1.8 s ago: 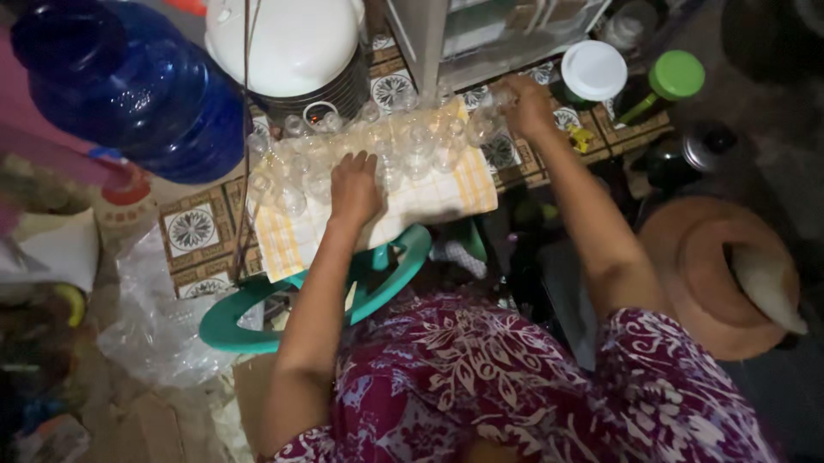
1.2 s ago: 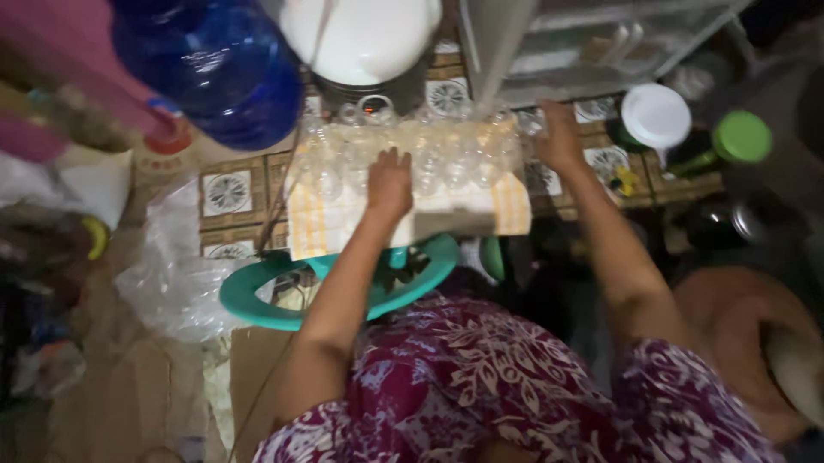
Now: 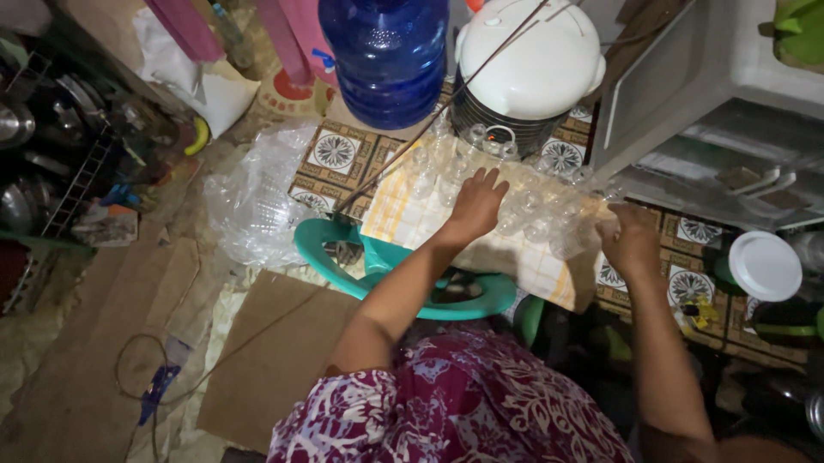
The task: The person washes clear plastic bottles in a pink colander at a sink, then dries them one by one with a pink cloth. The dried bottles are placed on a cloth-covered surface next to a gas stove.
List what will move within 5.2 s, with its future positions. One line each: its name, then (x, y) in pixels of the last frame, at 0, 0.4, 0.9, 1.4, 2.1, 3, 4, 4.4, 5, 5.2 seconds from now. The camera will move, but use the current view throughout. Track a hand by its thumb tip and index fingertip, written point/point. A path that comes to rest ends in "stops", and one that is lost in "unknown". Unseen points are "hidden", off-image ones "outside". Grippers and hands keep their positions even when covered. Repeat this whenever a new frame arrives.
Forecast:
clear plastic bottle: (578, 229) (598, 230) (598, 230) (598, 230) (598, 230) (598, 230) hidden hidden hidden hidden
left hand: (490, 205)/(505, 185) (468, 229)/(483, 210) (442, 248)/(451, 222) (449, 264)/(464, 251) (460, 265)/(478, 240) (506, 308)/(544, 306) (525, 346)/(559, 334) outside outside outside
right hand: (599, 225)/(609, 205) (517, 231)/(514, 212) (449, 245)/(465, 222) (453, 271)/(473, 255) (466, 267)/(483, 250) (503, 336)/(538, 333) (519, 361)/(565, 356) outside outside outside

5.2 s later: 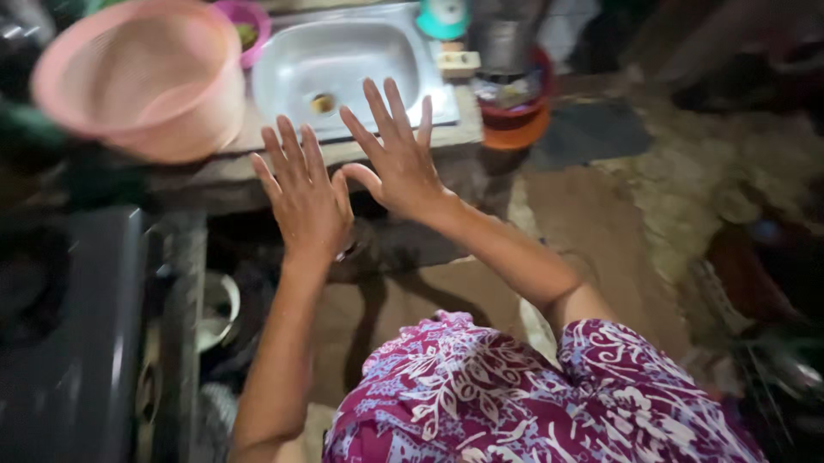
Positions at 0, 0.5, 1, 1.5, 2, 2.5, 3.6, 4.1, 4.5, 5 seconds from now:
left hand: (347, 176)/(303, 132) (550, 87)/(544, 21) (664, 118)/(678, 72) outside outside outside outside outside outside outside
right hand: (346, 176)/(343, 114) (550, 87)/(593, 29) unknown

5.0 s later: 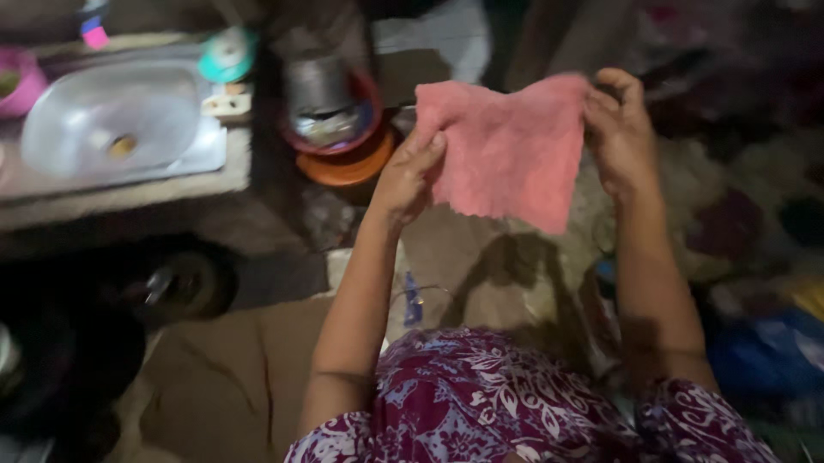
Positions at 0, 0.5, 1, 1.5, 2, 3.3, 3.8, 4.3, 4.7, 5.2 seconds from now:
pink and purple cloth: (505, 152) (177, 260) outside outside outside outside outside outside outside outside
left hand: (442, 136)/(456, 113) (193, 209)/(205, 185) (2, 295)/(14, 274) outside outside outside outside outside outside outside
right hand: (595, 97)/(602, 77) (204, 192)/(166, 186) (46, 256)/(28, 263) outside outside outside outside outside outside outside

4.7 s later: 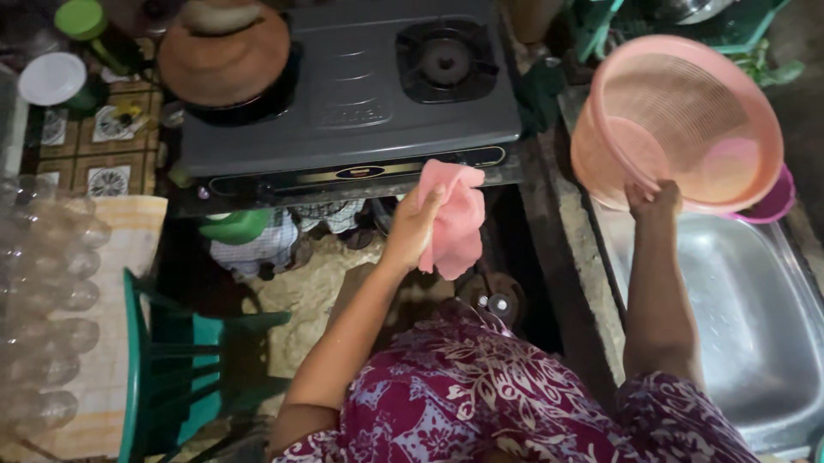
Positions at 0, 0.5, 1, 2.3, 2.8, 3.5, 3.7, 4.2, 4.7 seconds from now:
pink and purple cloth: (452, 216) (403, 218) (362, 227) (379, 225) (294, 232) (254, 232) (262, 226) (288, 193) (299, 188)
pink plastic colander: (678, 126) (659, 85) (480, 23) (463, 66) (378, 87) (385, 75) (387, 84) (379, 82) (379, 80)
left hand: (438, 188)/(448, 185) (381, 194)/(392, 189) (327, 208)/(342, 198) (347, 191)/(349, 186) (254, 195)/(245, 184) (225, 198)/(227, 182) (243, 190)/(246, 178) (283, 143)/(269, 122) (286, 145)/(264, 126)
right hand: (664, 170)/(652, 168) (676, 175)/(672, 172) (526, 61)/(519, 66) (530, 117)/(518, 111) (446, 129)/(435, 127) (426, 128)/(419, 133) (419, 136)/(415, 139) (410, 146)/(402, 154) (401, 144)/(398, 140)

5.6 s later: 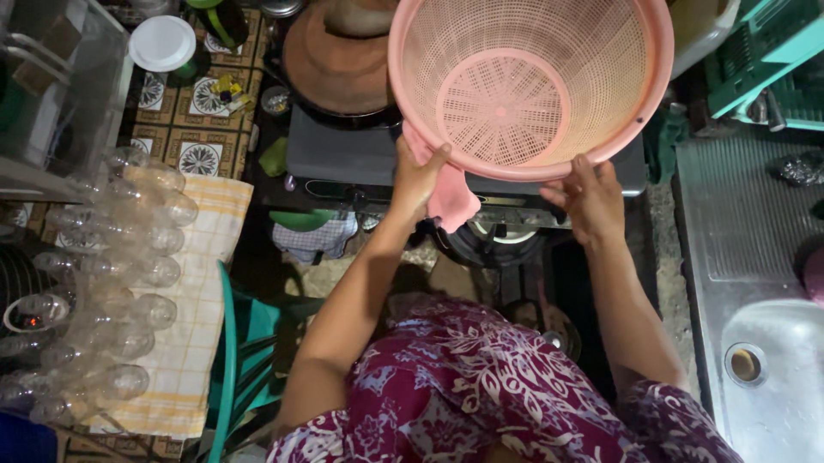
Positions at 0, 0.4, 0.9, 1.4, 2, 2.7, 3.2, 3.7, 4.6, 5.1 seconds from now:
pink and purple cloth: (445, 190) (417, 183) (405, 164) (337, 196) (210, 147) (225, 82) (249, 98) (262, 75) (244, 64) (233, 28)
pink plastic colander: (528, 77) (496, 51) stops
clear plastic bottle: (139, 309) (139, 309) (139, 309) (124, 304) (147, 242) (301, 176) (312, 152) (327, 173) (309, 160) (258, 115)
left hand: (447, 148)/(421, 127) (430, 170)/(415, 152) (402, 185)/(399, 159) (115, 294)/(100, 288) (63, 245)/(50, 229) (240, 150)/(236, 123) (305, 148)/(293, 120) (318, 209)/(283, 127) (283, 201)/(289, 125) (213, 158)/(198, 77)
right hand: (579, 159)/(577, 156) (530, 199)/(529, 191) (422, 161)/(405, 140) (362, 157)/(332, 152) (249, 139)/(210, 146) (255, 157)/(262, 67) (284, 160)/(258, 101) (276, 85)/(266, 57) (261, 55)/(246, 20) outside

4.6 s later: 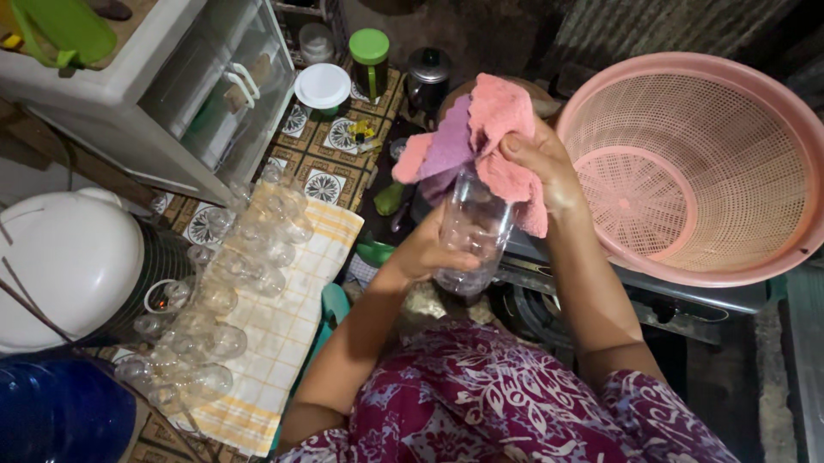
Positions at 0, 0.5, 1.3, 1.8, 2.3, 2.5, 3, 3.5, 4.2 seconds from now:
pink and purple cloth: (479, 144) (513, 124) (469, 153) (450, 152) (472, 155) (482, 154) (489, 162) (480, 194) (476, 175)
clear plastic bottle: (474, 225) (439, 172) (455, 182) (449, 159) (468, 182) (473, 196) (474, 193) (460, 150) (467, 161)
left hand: (472, 263)/(484, 196) (425, 214)/(419, 142) (451, 183)/(447, 159) (473, 197)/(463, 159) (460, 190)/(450, 157) (452, 181)/(468, 178) (492, 217)/(472, 168) (463, 182)/(441, 144) (445, 167)/(453, 145)
right hand: (507, 143)/(489, 110) (578, 103)/(527, 102) (500, 114)/(485, 94) (441, 194)/(462, 130) (503, 124)/(484, 117) (518, 138)/(490, 128) (510, 119)/(489, 107) (494, 154)/(495, 121) (480, 166)/(505, 114)

